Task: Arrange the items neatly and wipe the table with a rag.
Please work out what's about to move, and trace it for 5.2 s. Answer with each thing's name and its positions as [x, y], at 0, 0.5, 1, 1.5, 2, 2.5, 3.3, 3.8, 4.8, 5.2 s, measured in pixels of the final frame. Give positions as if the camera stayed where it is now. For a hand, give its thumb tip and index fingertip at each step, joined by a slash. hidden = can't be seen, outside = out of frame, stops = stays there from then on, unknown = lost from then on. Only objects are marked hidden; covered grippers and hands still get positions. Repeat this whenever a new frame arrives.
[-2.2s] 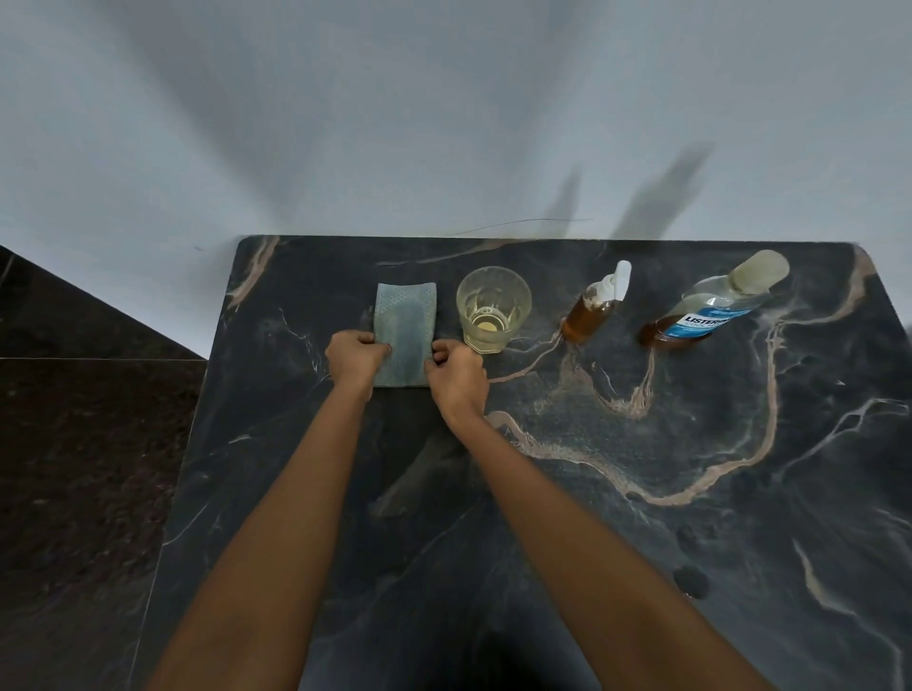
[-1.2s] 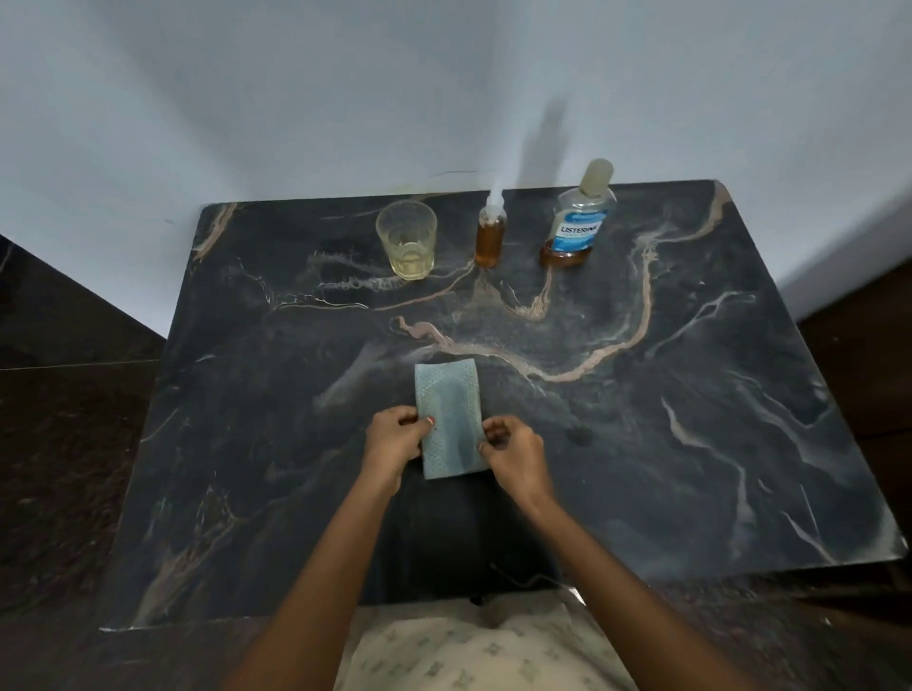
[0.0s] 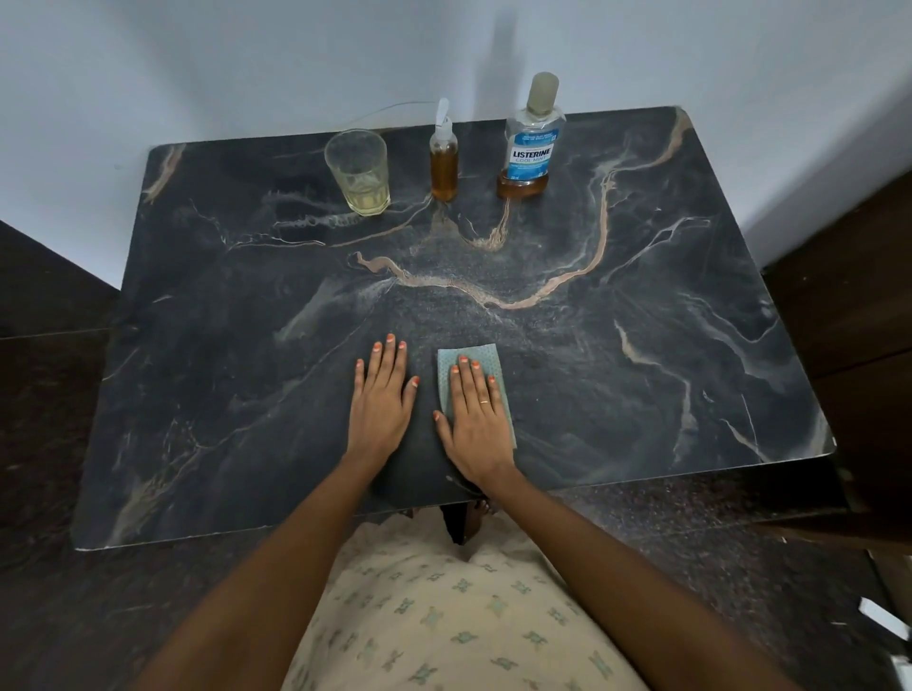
folded gray-green rag: [475, 399] [558, 404] [543, 372] [539, 391] [525, 350] [535, 390] [489, 441] [584, 398] [620, 392] [515, 336]
right hand: [437, 408]/[458, 361] [540, 416]/[547, 383] [526, 364]/[535, 331] [522, 410]/[521, 375] [510, 348]/[515, 317] [532, 399]/[520, 369] [481, 458]/[470, 428] [566, 396]/[571, 368] [605, 388]/[608, 363] [497, 335]/[502, 304]

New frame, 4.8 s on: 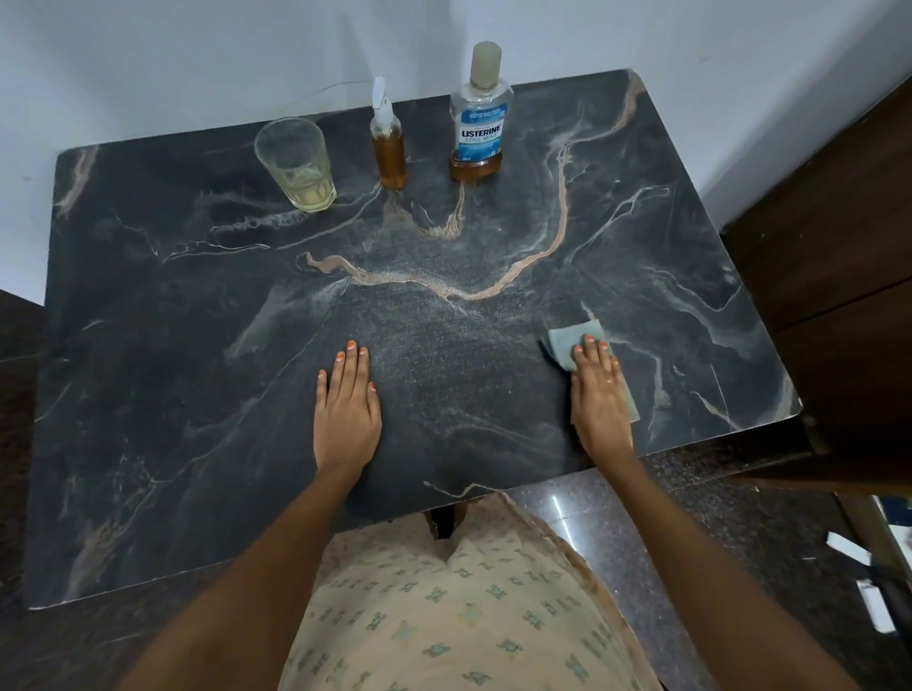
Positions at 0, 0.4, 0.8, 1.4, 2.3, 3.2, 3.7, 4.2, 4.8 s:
folded gray-green rag: [593, 375] [482, 328] [495, 386] [523, 286] [515, 296] [556, 312] [411, 292] [499, 306] [451, 406]
right hand: [577, 373]/[579, 346] [463, 328]/[465, 295] [489, 414]/[479, 379] [504, 282]/[509, 255] [497, 288]/[499, 260] [539, 308]/[541, 281] [389, 291]/[384, 261] [489, 314]/[473, 286] [434, 424]/[424, 402]

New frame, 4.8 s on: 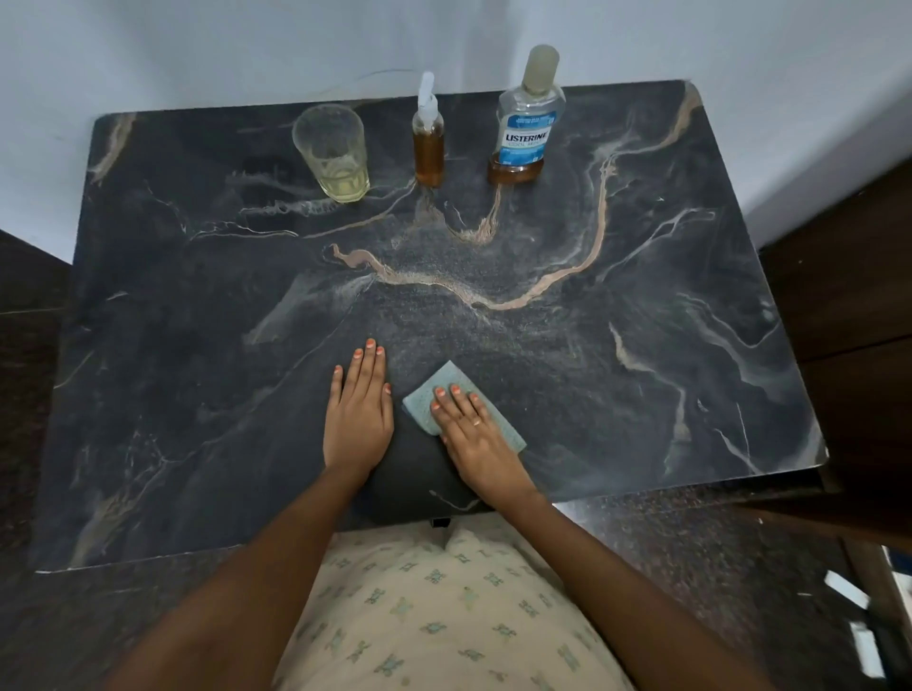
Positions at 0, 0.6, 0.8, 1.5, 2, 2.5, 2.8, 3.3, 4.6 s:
folded gray-green rag: [465, 417] [591, 355] [552, 310] [462, 290] [380, 292] [448, 337] [434, 354] [434, 353] [262, 191]
left hand: [385, 387]/[377, 350] [384, 387]/[376, 348] [384, 387]/[376, 350] [385, 387]/[378, 356] [384, 390]/[378, 360] [385, 387]/[379, 354] [406, 370]/[391, 341] [424, 351]/[401, 325] [242, 205]/[238, 184]
right hand: [446, 435]/[437, 410] [574, 348]/[581, 320] [532, 300]/[539, 273] [452, 301]/[439, 280] [372, 299]/[348, 279] [430, 341]/[421, 312] [436, 343]/[433, 325] [456, 352]/[447, 331] [289, 212]/[285, 181]

